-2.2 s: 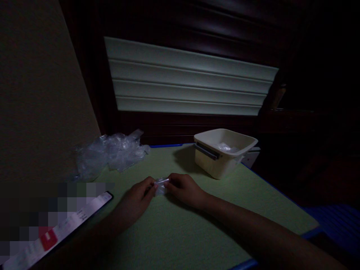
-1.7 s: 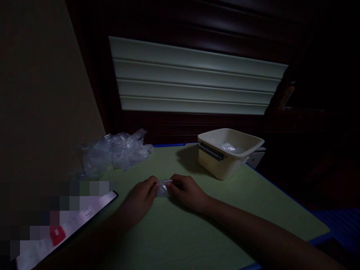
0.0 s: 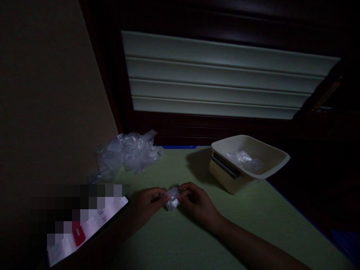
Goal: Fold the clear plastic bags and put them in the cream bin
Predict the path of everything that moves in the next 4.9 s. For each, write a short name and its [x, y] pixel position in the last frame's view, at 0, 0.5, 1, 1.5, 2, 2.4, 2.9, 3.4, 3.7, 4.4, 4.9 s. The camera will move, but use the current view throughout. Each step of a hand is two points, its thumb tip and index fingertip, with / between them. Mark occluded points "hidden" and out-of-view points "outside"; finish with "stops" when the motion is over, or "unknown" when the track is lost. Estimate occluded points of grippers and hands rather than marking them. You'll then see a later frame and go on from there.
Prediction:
small folded clear plastic bag: [173, 199] [174, 208] [176, 194] [174, 195] [177, 197] [240, 145] [239, 151] [239, 156] hidden hidden hidden
left hand: [169, 195]/[169, 199] [170, 201]/[170, 207] [169, 196]/[170, 199] [168, 195]/[170, 201] [170, 200]/[171, 203] [168, 201]/[167, 202] [166, 201]/[165, 203] [168, 201]/[168, 205] [160, 198]/[162, 190] [162, 201]/[158, 189] [163, 201]/[158, 189]
right hand: [177, 197]/[177, 192] [175, 202]/[175, 199] [182, 194]/[188, 197] [180, 194]/[184, 197] [182, 192]/[183, 195] [244, 143]/[243, 139] unknown

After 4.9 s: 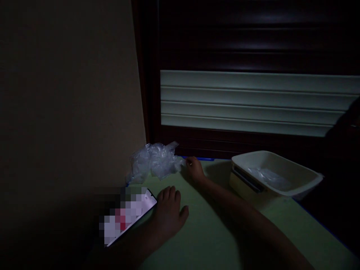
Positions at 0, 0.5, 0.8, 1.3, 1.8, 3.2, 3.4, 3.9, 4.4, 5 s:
crumpled clear plastic bag with handles: [179, 163] [195, 178] [211, 193] [192, 201] [190, 205] [197, 204] [196, 204] [188, 206] [203, 210] [204, 211]
left hand: [186, 205]/[181, 194] [185, 206]/[182, 194] [196, 210]/[192, 190] [193, 199]/[191, 199] [196, 200]/[190, 204] [191, 195]/[182, 196] [191, 195]/[181, 196] [185, 190]/[176, 194] [195, 201]/[189, 199] [198, 208]/[191, 193]

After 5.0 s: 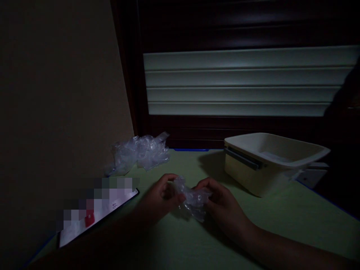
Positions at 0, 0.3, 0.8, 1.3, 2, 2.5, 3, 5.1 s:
crumpled clear plastic bag with handles: [191, 199] [191, 201] [194, 181] [190, 205] [182, 201] [179, 197] [186, 201] [175, 223]
left hand: [185, 196]/[179, 182] [184, 204]/[183, 194] [175, 180]/[173, 196] [178, 192]/[181, 184] [174, 189]/[178, 191] unknown
right hand: [195, 199]/[197, 195] [196, 193]/[197, 196] [214, 173]/[208, 179] [200, 181]/[202, 191] [187, 201]/[194, 198] [199, 183]/[202, 182] [210, 184]/[211, 179] [205, 209]/[204, 218]

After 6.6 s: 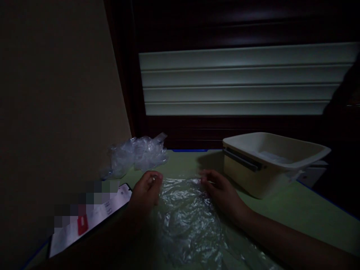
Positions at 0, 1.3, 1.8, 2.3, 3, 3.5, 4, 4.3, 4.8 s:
crumpled clear plastic bag with handles: [186, 221] [184, 211] [191, 211] [184, 206] [194, 218] [190, 213] [195, 207] [205, 236] [198, 209]
right hand: [201, 178]/[200, 176] [188, 198]/[185, 181] [208, 193]/[209, 179] [184, 223]/[187, 216] outside [206, 205]/[196, 198] [208, 192]/[195, 183] [177, 183]/[178, 171] [200, 214]/[201, 191]

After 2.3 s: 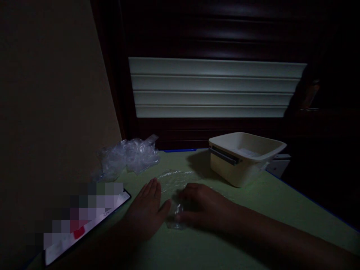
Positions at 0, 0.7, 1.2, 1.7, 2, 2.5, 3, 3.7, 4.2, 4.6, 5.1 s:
crumpled clear plastic bag with handles: [180, 197] [188, 204] [184, 202] [188, 197] [198, 220] [191, 199] [191, 199] [191, 199] [191, 199] [192, 180] [188, 199]
left hand: [169, 202]/[160, 186] [170, 203]/[158, 186] [177, 210]/[175, 192] [169, 197]/[169, 183] [160, 189]/[160, 179] [162, 195]/[162, 181] [162, 195]/[161, 181] [165, 197]/[168, 184] [160, 197]/[164, 185] [165, 199]/[164, 184] [168, 200]/[166, 184]
right hand: [179, 214]/[181, 208] [222, 251]/[225, 257] [198, 197]/[189, 193] [199, 186]/[187, 179] [171, 181]/[171, 170] [193, 206]/[193, 186] [223, 210]/[220, 186] [208, 230]/[200, 200] [190, 202]/[186, 181] [167, 200]/[167, 184] [206, 198]/[204, 180]

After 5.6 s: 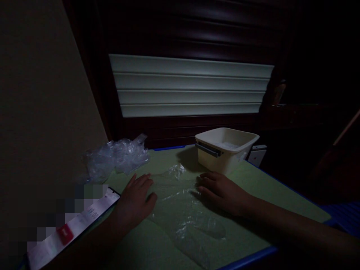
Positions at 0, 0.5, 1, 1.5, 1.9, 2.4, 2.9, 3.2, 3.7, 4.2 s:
crumpled clear plastic bag with handles: [177, 204] [180, 203] [181, 203] [177, 204] [179, 201] [175, 200] [176, 188] stops
left hand: [152, 192]/[154, 183] [162, 200]/[162, 185] [163, 199]/[163, 184] [165, 201]/[162, 183] [166, 201]/[161, 181] [162, 196]/[167, 183] [166, 209]/[173, 198] [166, 210]/[174, 199] [166, 210]/[173, 199] [172, 215]/[175, 213]
right hand: [200, 188]/[198, 189] [172, 172]/[173, 172] [184, 163]/[181, 159] [172, 189]/[171, 175] [190, 185]/[185, 171] [174, 193]/[172, 176] [181, 182]/[180, 169] [196, 203]/[183, 204] [188, 216]/[186, 225] [184, 205]/[184, 212]

